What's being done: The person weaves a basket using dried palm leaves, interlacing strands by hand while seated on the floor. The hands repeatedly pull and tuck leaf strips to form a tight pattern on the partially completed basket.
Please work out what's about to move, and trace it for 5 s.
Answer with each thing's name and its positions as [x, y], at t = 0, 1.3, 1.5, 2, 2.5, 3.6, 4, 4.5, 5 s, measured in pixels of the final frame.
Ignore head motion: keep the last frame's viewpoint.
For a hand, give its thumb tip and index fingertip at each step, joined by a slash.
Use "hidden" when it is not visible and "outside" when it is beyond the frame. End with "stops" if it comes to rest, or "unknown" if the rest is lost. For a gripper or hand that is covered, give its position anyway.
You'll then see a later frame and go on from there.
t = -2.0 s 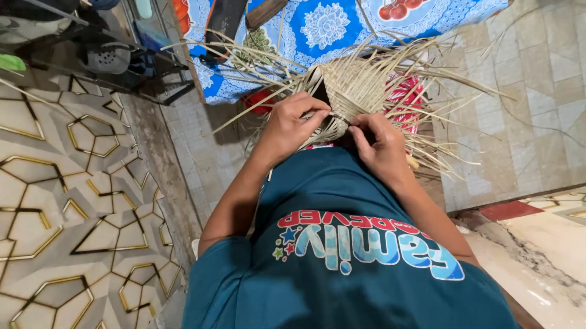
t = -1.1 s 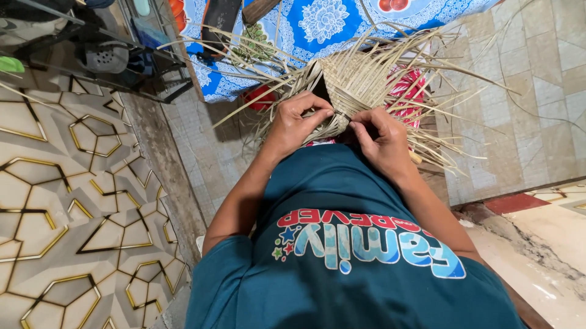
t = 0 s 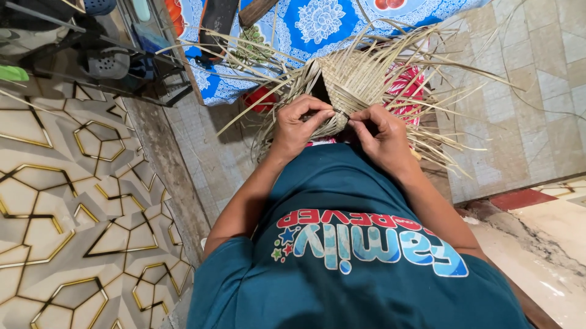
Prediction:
partly woven palm leaf basket: [349, 86] [350, 86] [349, 85] [348, 82] [346, 81] [345, 83] [344, 80] stops
left hand: [334, 110]/[333, 107] [337, 120]/[331, 123] [337, 133]/[320, 120] [352, 118]/[343, 112] [336, 108]/[332, 114] [334, 111]/[332, 117] [336, 108]/[332, 111] [330, 100]/[324, 115] [331, 106]/[329, 109]
right hand: [351, 120]/[352, 118] [351, 118]/[349, 113] [350, 118]/[349, 111] [348, 117]/[346, 110] [353, 123]/[341, 107] [366, 112]/[366, 120] [358, 122]/[365, 122] [424, 152]/[439, 155] [354, 125]/[359, 114]

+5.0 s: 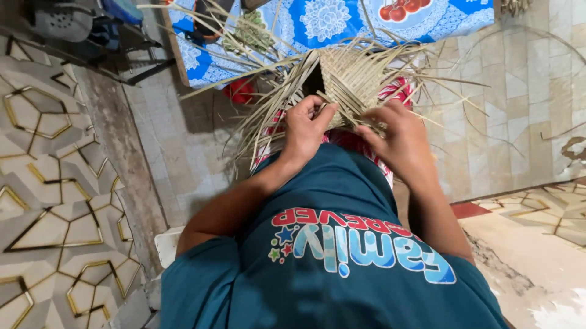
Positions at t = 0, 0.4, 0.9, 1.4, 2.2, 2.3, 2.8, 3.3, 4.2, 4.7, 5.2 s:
wooden-handled weaving tool: hidden hidden hidden hidden [423, 167] [422, 168] [430, 161] [420, 141] [427, 121] [410, 140] [407, 146]
left hand: [333, 108]/[330, 111] [333, 103]/[328, 100] [330, 104]/[324, 97] [317, 95]/[326, 95] [329, 116]/[329, 99] [329, 116]/[329, 99] [330, 120]/[330, 102] [328, 118]/[329, 101] [329, 121]/[335, 109] [326, 116]/[330, 99] [326, 116]/[332, 99]
right hand: [356, 130]/[362, 119] [347, 124]/[350, 126] [357, 143]/[361, 141] [371, 136]/[373, 132] [364, 135]/[350, 123] [365, 134]/[349, 123] [366, 132]/[348, 128] [360, 128]/[347, 120] [367, 127]/[348, 125] [349, 123]/[342, 118] [343, 118]/[339, 109]

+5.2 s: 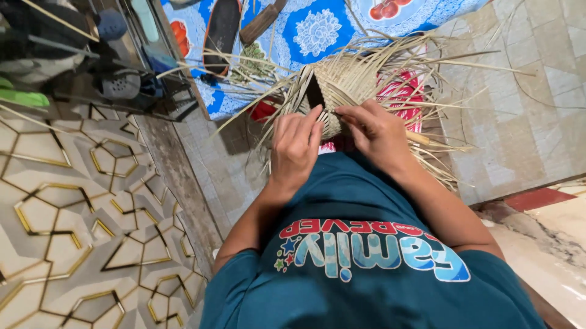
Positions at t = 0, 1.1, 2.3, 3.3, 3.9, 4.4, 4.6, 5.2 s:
wooden-handled weaving tool: [414, 137] [413, 135] [416, 137] [414, 137] [413, 138] [414, 144] [421, 144] [436, 144]
left hand: [321, 121]/[320, 105] [80, 184]/[77, 164] [302, 122]/[306, 115] [319, 116]/[322, 111] [324, 116]/[322, 112] [332, 110]/[333, 114] [325, 108]/[326, 116] [322, 103]/[303, 119]
right hand: [343, 120]/[337, 112] [342, 119]/[338, 110] [345, 119]/[339, 111] [342, 121]/[337, 114] [346, 122]/[339, 117] [348, 126]/[338, 118] [358, 130]/[337, 114] [470, 127]/[460, 113]

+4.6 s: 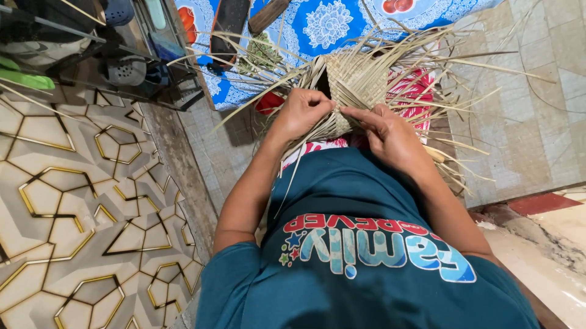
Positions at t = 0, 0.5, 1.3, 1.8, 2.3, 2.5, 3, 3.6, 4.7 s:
wooden-handled weaving tool: [430, 145] [446, 146] [471, 147] [441, 145] [486, 178] [484, 170] hidden hidden hidden
left hand: [333, 104]/[334, 112] [330, 99]/[311, 114] [327, 103]/[322, 112] [331, 97]/[325, 107] [331, 97]/[329, 106] [329, 96]/[333, 112] [335, 121]/[336, 122] [319, 97]/[328, 106] [338, 117]/[336, 107]
right hand: [366, 127]/[345, 110] [481, 129]/[472, 115] [405, 122]/[390, 112] [368, 120]/[374, 116] [405, 146]/[411, 143] [392, 152]/[396, 139] [353, 135]/[356, 130] [348, 124]/[356, 125] [355, 109]/[367, 109]

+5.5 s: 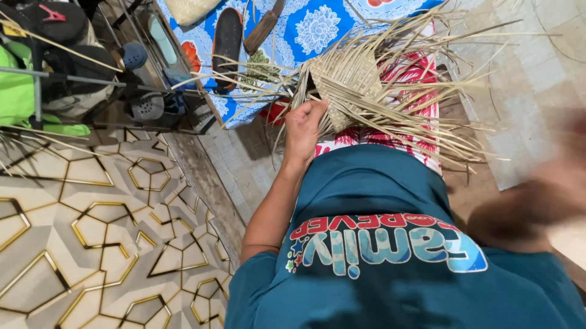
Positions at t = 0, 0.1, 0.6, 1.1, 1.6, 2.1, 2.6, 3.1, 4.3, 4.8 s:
wooden-handled weaving tool: hidden hidden [448, 145] [447, 146] [446, 145] [434, 138] [433, 141] [430, 148] stops
left hand: [326, 102]/[328, 114] [327, 102]/[330, 109] [333, 105]/[334, 112] [336, 107]/[338, 113] [343, 109]/[341, 114] [338, 110]/[333, 115] [338, 113]/[331, 122] [272, 94]/[278, 93] [334, 129]/[340, 119] [325, 122]/[331, 115]
right hand: [494, 134]/[509, 105] [487, 128]/[496, 106] [369, 125]/[356, 122] [370, 125]/[357, 122] [367, 125]/[357, 124] [362, 122]/[354, 122] [355, 126]/[356, 124] [354, 133]/[355, 128] [354, 130]/[357, 126] [356, 128]/[356, 124]

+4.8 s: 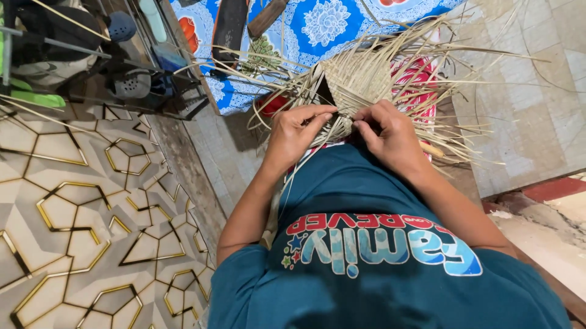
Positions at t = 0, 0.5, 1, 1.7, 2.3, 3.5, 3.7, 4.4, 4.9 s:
wooden-handled weaving tool: [428, 148] [428, 148] [428, 148] [427, 148] [433, 157] [428, 150] [427, 148] [428, 155] [462, 165]
left hand: [329, 114]/[336, 108] [326, 116]/[333, 112] [328, 113]/[335, 108] [331, 114]/[334, 110] [335, 115]/[336, 106] [340, 116]/[335, 109] [343, 115]/[334, 104] [343, 125]/[330, 112] [334, 109]/[333, 112]
right hand: [356, 124]/[357, 120] [356, 123]/[357, 119] [356, 123]/[358, 118] [357, 123]/[357, 118] [357, 122]/[358, 117] [356, 120]/[357, 116] [356, 120]/[356, 115] [363, 118]/[350, 105] [384, 129]/[376, 101]

